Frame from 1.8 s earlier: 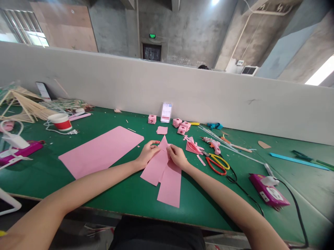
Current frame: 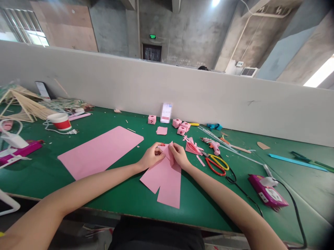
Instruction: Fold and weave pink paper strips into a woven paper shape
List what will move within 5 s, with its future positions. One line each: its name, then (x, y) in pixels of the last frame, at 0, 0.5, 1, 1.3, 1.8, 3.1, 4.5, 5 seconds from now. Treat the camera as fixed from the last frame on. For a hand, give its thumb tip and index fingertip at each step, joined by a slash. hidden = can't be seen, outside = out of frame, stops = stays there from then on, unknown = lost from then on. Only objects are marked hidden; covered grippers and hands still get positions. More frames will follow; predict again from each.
folded pink paper strip: (159, 167) (159, 168) (158, 168) (158, 169) (158, 168) (158, 167) (164, 175) (165, 175)
right hand: (170, 144)/(172, 152) (170, 144)/(173, 152) (171, 143)/(174, 151) (171, 143)/(170, 149) (172, 143)/(169, 148) (172, 143)/(173, 147) (165, 151)/(167, 154) (165, 152)/(166, 155)

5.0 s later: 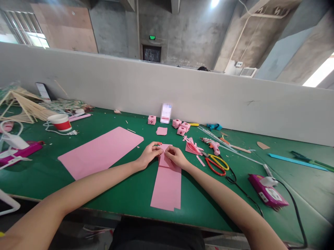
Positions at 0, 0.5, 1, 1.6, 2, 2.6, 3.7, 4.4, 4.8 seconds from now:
folded pink paper strip: (165, 175) (167, 175) (167, 175) (168, 174) (169, 173) (169, 173) stops

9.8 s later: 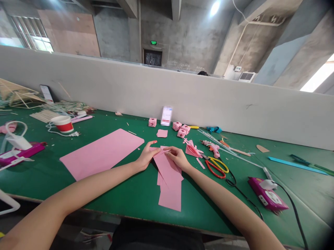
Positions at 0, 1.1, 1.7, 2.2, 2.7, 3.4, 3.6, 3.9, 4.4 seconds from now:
folded pink paper strip: (167, 166) (168, 164) (159, 164) (158, 166) (164, 156) (164, 156) (163, 156) (161, 163) (162, 162)
left hand: (162, 148)/(157, 142) (165, 152)/(164, 146) (163, 147)/(160, 153) (164, 150)/(164, 153) (164, 151)/(163, 143) (163, 149)/(158, 142) (163, 149)/(159, 142) (165, 152)/(163, 148) (163, 150)/(159, 147)
right hand: (166, 153)/(163, 150) (171, 146)/(168, 149) (169, 148)/(167, 150) (166, 151)/(163, 150) (172, 145)/(171, 146) (173, 145)/(173, 147) (173, 145)/(172, 147) (168, 149)/(168, 151) (170, 147)/(169, 151)

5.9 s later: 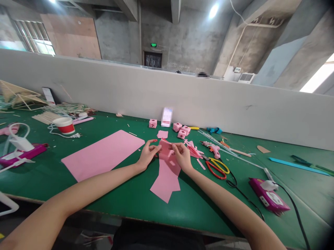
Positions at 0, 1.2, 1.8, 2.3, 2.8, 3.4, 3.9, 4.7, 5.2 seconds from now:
folded pink paper strip: (166, 151) (163, 149) (163, 149) (164, 149) (164, 149) (162, 146) (163, 147) (163, 147) (164, 150)
right hand: (174, 145)/(172, 146) (167, 151)/(168, 150) (166, 150)/(166, 156) (165, 152)/(165, 157) (165, 153)/(165, 157) (166, 153)/(168, 147) (165, 154)/(167, 148) (165, 152)/(166, 158) (165, 153)/(164, 158)

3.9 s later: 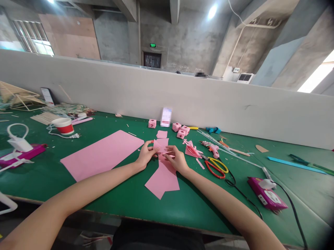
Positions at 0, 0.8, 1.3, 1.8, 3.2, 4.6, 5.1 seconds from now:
right hand: (164, 154)/(166, 148) (165, 152)/(165, 158) (164, 153)/(163, 158) (164, 154)/(165, 158) (163, 156)/(164, 162) (162, 157)/(166, 164) (166, 150)/(168, 158)

